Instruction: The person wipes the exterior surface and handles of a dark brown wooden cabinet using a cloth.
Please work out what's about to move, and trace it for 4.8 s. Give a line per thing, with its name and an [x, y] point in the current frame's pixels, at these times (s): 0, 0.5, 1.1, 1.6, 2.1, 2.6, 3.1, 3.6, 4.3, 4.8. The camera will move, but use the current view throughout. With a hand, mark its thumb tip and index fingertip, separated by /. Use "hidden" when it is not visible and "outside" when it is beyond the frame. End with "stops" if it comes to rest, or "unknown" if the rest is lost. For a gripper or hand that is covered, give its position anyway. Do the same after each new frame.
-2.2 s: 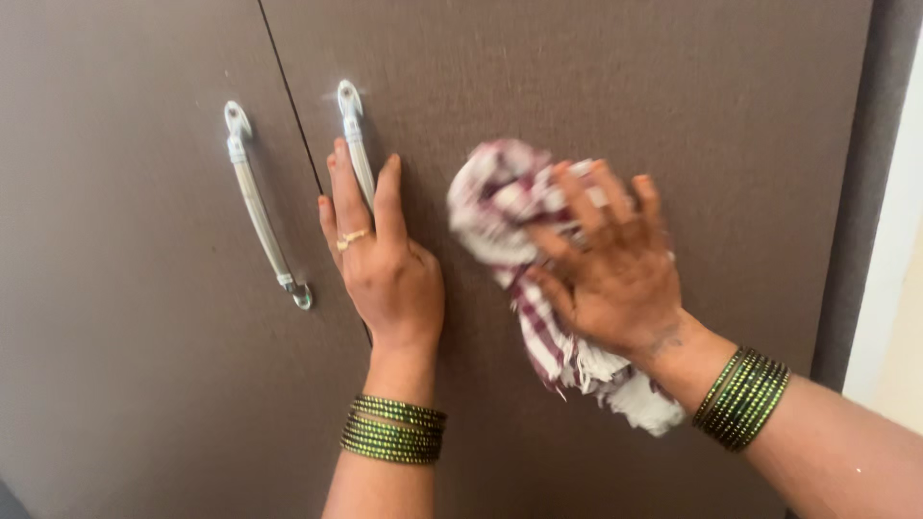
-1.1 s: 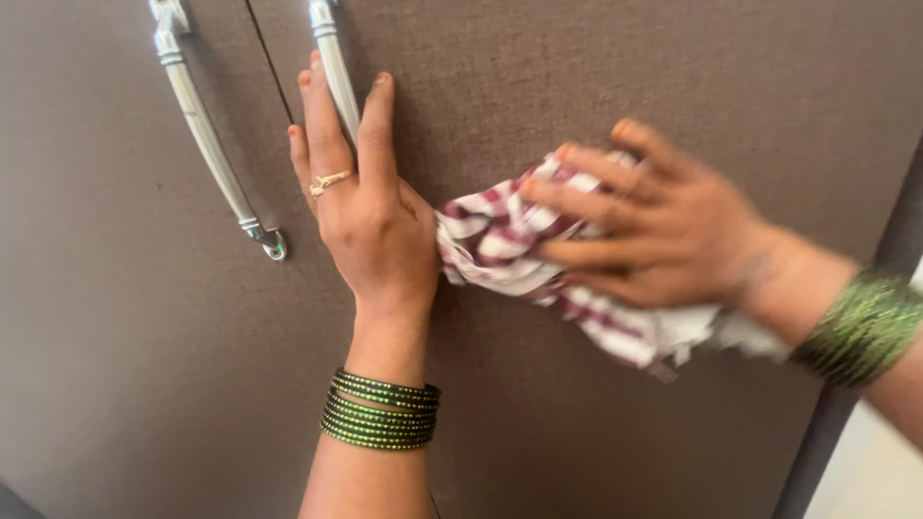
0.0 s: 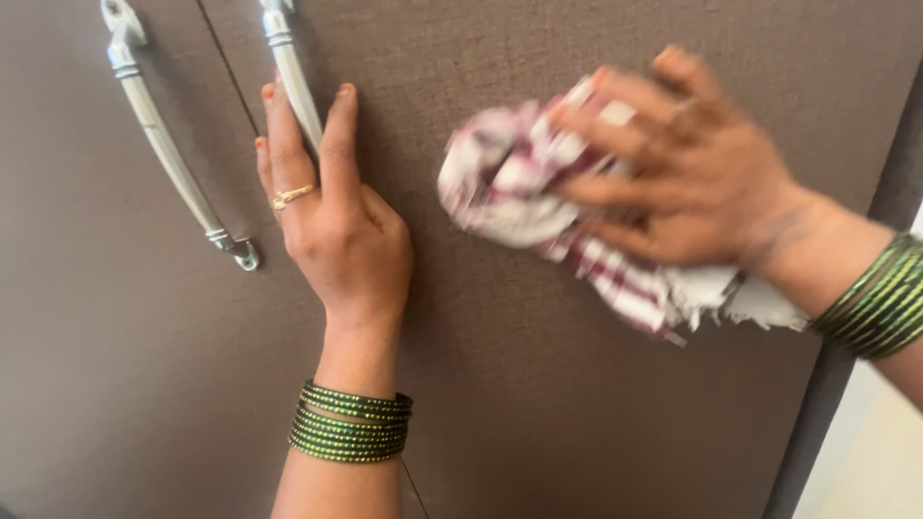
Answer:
maroon and white checked cloth: [570, 209] [708, 177] [508, 242] [721, 123] [872, 138] [906, 200] [889, 140] [916, 162] [909, 124] [896, 124]
left hand: [326, 169]/[344, 92] [332, 175]/[350, 101] [381, 165]/[363, 109] [332, 199]/[351, 120] [301, 213]/[327, 124] [299, 221]/[322, 137] [298, 228]/[325, 145] [572, 119]/[646, 67] [812, 28]/outside [792, 28]/outside
right hand: [578, 231]/[556, 180] [781, 90]/[844, 7] [502, 258]/[486, 208] [714, 130]/[724, 112] outside [882, 177]/outside outside outside outside outside

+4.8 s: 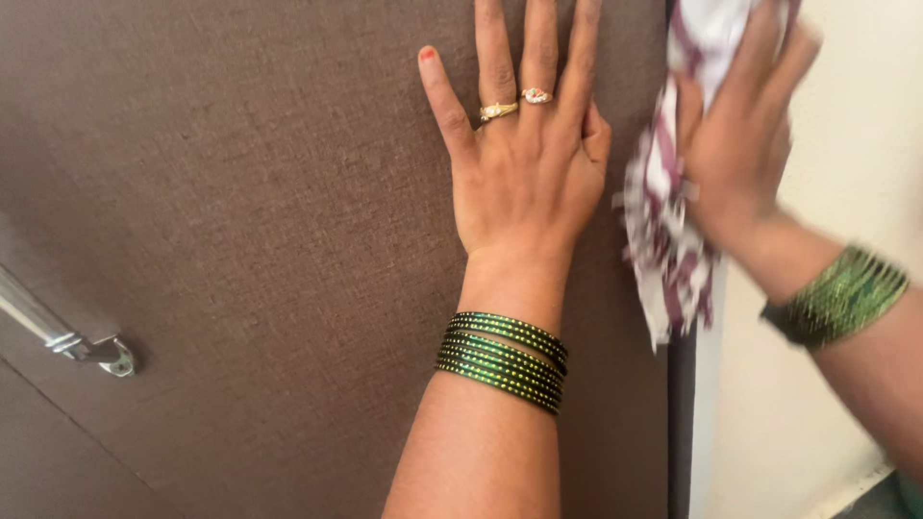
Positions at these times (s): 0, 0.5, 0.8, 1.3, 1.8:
maroon and white checked cloth: [678, 151] [676, 107] [685, 153] [715, 168] [684, 103]
right hand: [690, 88]/[765, 17] outside [696, 106]/[786, 34] [692, 148]/[782, 88] outside

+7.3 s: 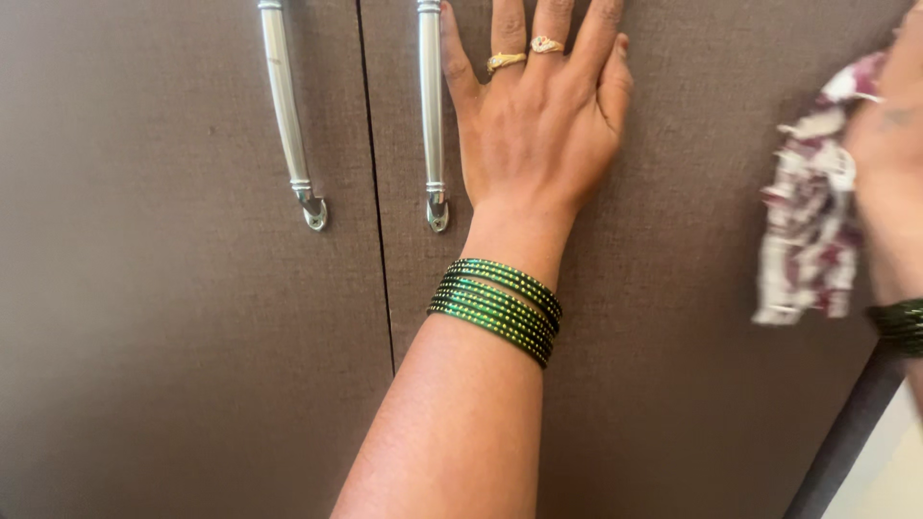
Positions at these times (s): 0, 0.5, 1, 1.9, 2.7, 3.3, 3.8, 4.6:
maroon and white checked cloth: hidden [687, 178] [785, 156] [819, 164] [829, 154] [660, 79] [612, 16] outside
left hand: [612, 40]/outside [644, 36]/outside [672, 42]/outside [671, 58]/outside [646, 51]/outside [654, 40]/outside [586, 46]/outside outside

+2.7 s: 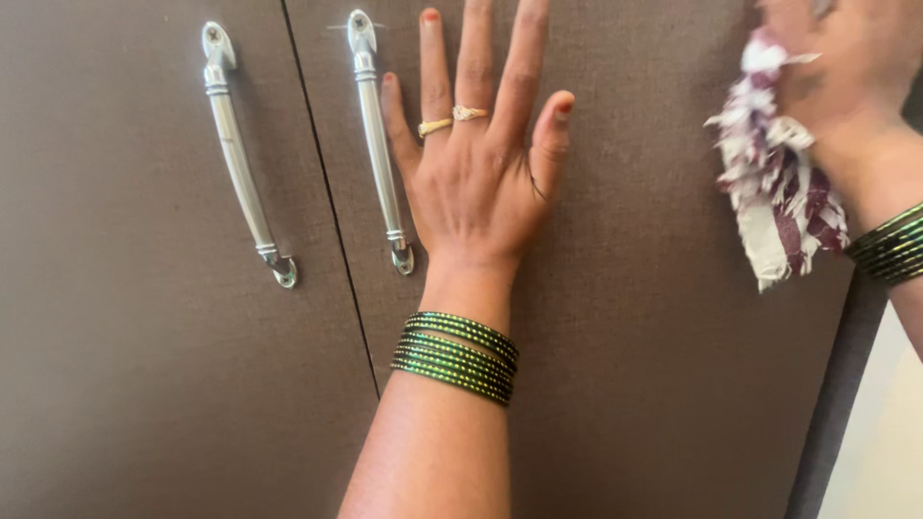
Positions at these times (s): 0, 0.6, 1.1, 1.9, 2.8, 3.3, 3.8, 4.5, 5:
maroon and white checked cloth: [772, 159] [586, 120] [533, 71] outside [494, 70] [553, 96] [476, 55] [409, 173] [412, 176]
left hand: [566, 100]/[537, 10] [568, 92]/outside [517, 97]/outside outside outside [601, 136]/[596, 59] [487, 31]/outside [380, 126]/[358, 77] [388, 117]/[351, 75]
right hand: [774, 34]/[780, 58] [580, 24]/outside outside outside outside outside outside [587, 70]/outside [496, 164]/[498, 67]

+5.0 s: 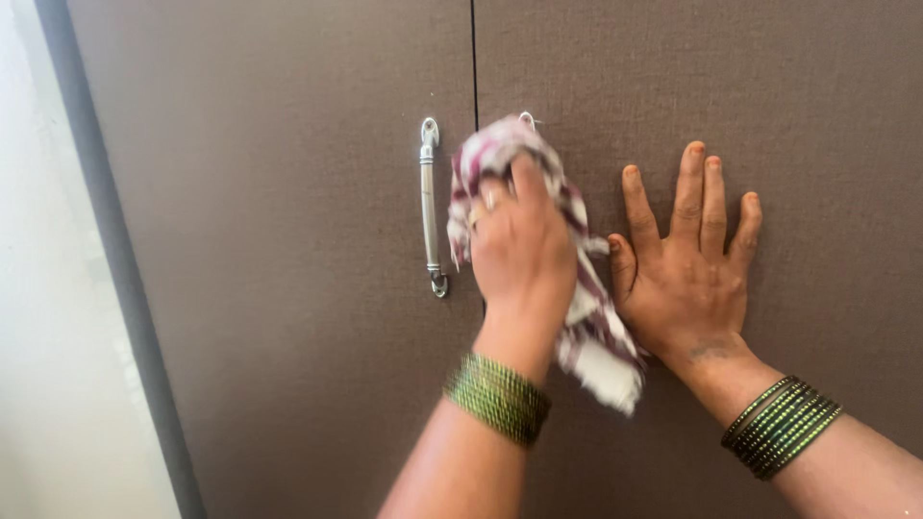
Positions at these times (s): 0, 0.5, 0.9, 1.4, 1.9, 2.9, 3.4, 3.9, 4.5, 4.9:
maroon and white checked cloth: [545, 238] [544, 275] [543, 217] [517, 252] [465, 300] [636, 497] outside outside outside [668, 515]
left hand: [536, 193]/[519, 163] [532, 230]/[520, 209] [543, 172]/[533, 136] [507, 223]/[495, 196] [460, 246]/[429, 235] outside/[662, 517] outside outside outside/[631, 503] outside/[710, 511]
right hand: [613, 239]/[629, 169] [616, 244]/[633, 177] [622, 245]/[634, 175] [620, 253]/[634, 184] [627, 263]/[640, 194] [660, 472]/[650, 413] outside/[731, 502] outside outside outside

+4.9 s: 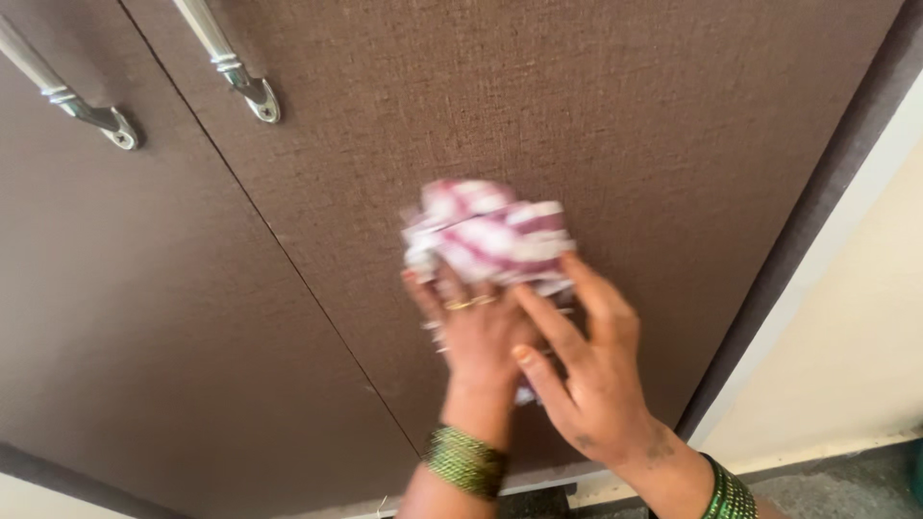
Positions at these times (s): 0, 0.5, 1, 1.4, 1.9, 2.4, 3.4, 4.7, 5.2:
maroon and white checked cloth: [487, 248] [706, 229] [568, 272] [725, 259] [554, 234] [707, 162] [534, 194] [731, 160] [675, 272]
left hand: [552, 281]/[521, 228] [657, 273]/[679, 249] [493, 245]/[484, 197] [486, 246]/[473, 202] [486, 251]/[472, 207] [482, 244]/[467, 201] [455, 261]/[428, 213] [473, 247]/[450, 203] [557, 199]/[512, 153]
right hand: [518, 352]/[525, 288] [711, 238]/[746, 201] [537, 294]/[537, 255] [698, 260]/[755, 236] [571, 244]/[606, 201] [586, 168]/[611, 142] [496, 235]/[512, 209] [647, 155]/[660, 126] [643, 284]/[636, 257]

